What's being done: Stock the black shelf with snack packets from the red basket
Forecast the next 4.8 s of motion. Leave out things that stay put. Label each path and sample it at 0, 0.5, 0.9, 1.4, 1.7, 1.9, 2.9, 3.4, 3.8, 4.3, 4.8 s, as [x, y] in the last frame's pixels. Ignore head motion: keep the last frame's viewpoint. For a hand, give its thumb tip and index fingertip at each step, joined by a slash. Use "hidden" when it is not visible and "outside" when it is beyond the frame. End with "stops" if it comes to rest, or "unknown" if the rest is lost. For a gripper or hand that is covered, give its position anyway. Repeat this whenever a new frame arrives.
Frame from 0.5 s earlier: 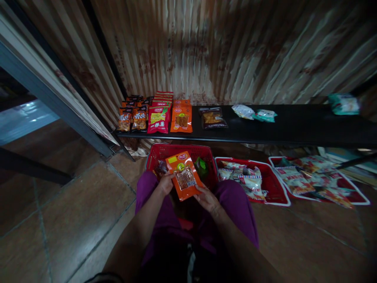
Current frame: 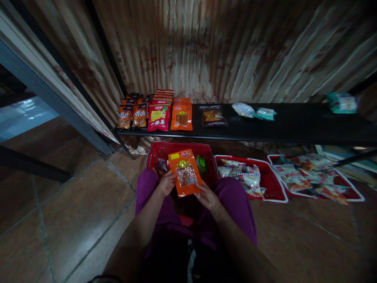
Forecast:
orange snack stick packet: [186, 173] [186, 174] [187, 174] [186, 175] [186, 175] [186, 175] [185, 177] [184, 174] [188, 172] [192, 168] [188, 163]
left hand: [178, 176]/[177, 170] [178, 173]/[178, 169] [175, 165]/[174, 163] [176, 159]/[174, 157] [176, 161]/[174, 160] [177, 164]/[176, 163] [176, 162]/[178, 163] [176, 163]/[175, 162] [179, 161]/[177, 160] [182, 173]/[182, 169] [182, 175]/[181, 167]
right hand: [196, 185]/[197, 179] [196, 184]/[197, 176] [196, 185]/[195, 179] [195, 186]/[194, 179] [195, 186]/[193, 180] [195, 185]/[194, 180] [207, 162]/[202, 156] unknown

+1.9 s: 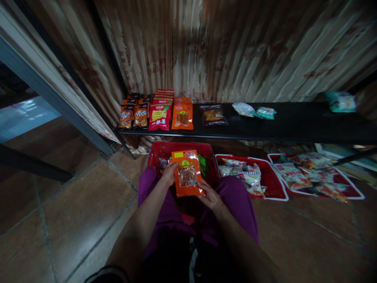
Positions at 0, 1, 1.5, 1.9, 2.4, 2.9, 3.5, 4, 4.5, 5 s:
orange snack stick packet: [188, 174] [187, 175] [185, 172] [190, 171] [194, 167] [189, 162] [188, 160] [189, 160] [190, 155] [197, 158]
left hand: [179, 163]/[177, 161] [177, 161]/[179, 161] [178, 161]/[176, 160] [180, 159]/[178, 159] [184, 171]/[184, 167] [183, 173]/[182, 165] [183, 172]/[181, 164] [185, 173]/[183, 164] [192, 175]/[190, 164] [198, 183]/[201, 171]
right hand: [197, 184]/[195, 178] [209, 160]/[204, 154] unknown

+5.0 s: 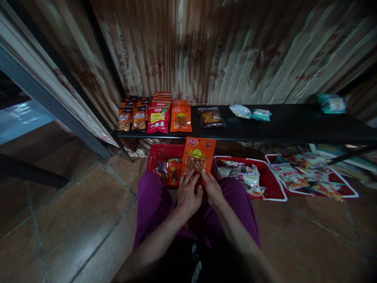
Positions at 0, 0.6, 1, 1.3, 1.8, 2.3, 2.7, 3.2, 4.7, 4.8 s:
orange snack stick packet: [197, 160] [191, 175] [191, 175] [192, 174] [193, 176] [194, 179] [193, 178] [189, 173] [189, 161] [189, 161]
left hand: [198, 186]/[201, 174] [179, 153]/[179, 153] [178, 153]/[177, 153] [181, 160]/[181, 158] [183, 168]/[183, 165] [185, 173]/[185, 170] [183, 172]/[183, 169] [180, 169]/[179, 166] [185, 176]/[183, 165] [185, 176]/[182, 165]
right hand: [202, 168]/[198, 168] [201, 176]/[200, 176] [201, 176]/[198, 176] [201, 176]/[198, 174] [204, 170]/[200, 169] [205, 162]/[206, 161] [203, 164]/[204, 162] [201, 170]/[202, 166] [199, 179]/[197, 165] [199, 180]/[197, 165]

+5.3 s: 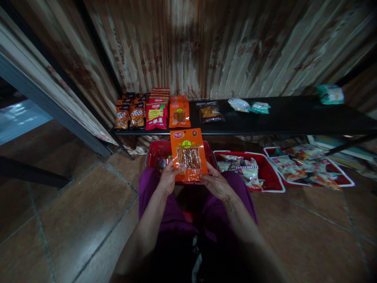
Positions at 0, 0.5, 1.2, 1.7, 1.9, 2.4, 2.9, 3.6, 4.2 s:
orange snack stick packet: [188, 156] [190, 155] [192, 154] [191, 154] [192, 154] [189, 152] [180, 153] [177, 154] [176, 156]
left hand: [185, 170]/[182, 160] [186, 171]/[184, 160] [187, 174]/[186, 163] [186, 175]/[185, 163] [185, 171]/[182, 158] [196, 170]/[185, 156] [183, 164]/[184, 161] [174, 161]/[178, 158] [172, 161]/[179, 159]
right hand: [199, 176]/[197, 160] [200, 175]/[198, 159] [200, 173]/[200, 160] [200, 174]/[199, 160] [200, 173]/[200, 160] [197, 175]/[194, 158] [189, 181]/[179, 166] [182, 183]/[174, 170] [184, 179]/[178, 172]

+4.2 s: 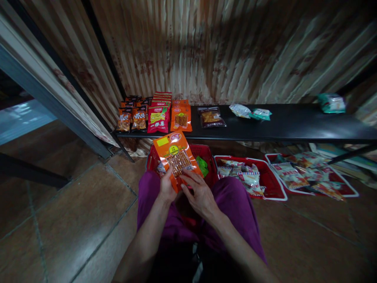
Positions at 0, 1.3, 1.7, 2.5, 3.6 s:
orange snack stick packet: [177, 160] [193, 159] [190, 152] [187, 146] [182, 119]
left hand: [173, 165]/[180, 163] [187, 168]/[180, 159] [181, 159]/[178, 155] [178, 154]/[176, 148] [173, 125]/[176, 121]
right hand: [184, 184]/[179, 176] [197, 172]/[197, 164] [197, 160]/[197, 154] [195, 153]/[196, 151] [189, 123]/[188, 120]

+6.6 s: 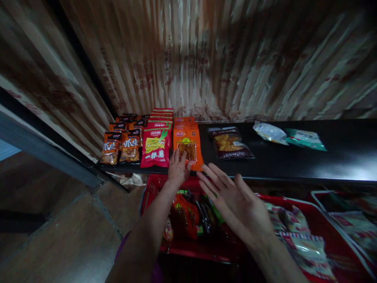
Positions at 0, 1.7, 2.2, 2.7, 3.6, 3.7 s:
orange snack stick packet: [185, 216] hidden hidden [187, 212] outside outside
right hand: [234, 173]/[213, 167] [198, 233]/[196, 232] [195, 232]/[195, 229] [206, 225]/[205, 222] outside/[246, 277] outside

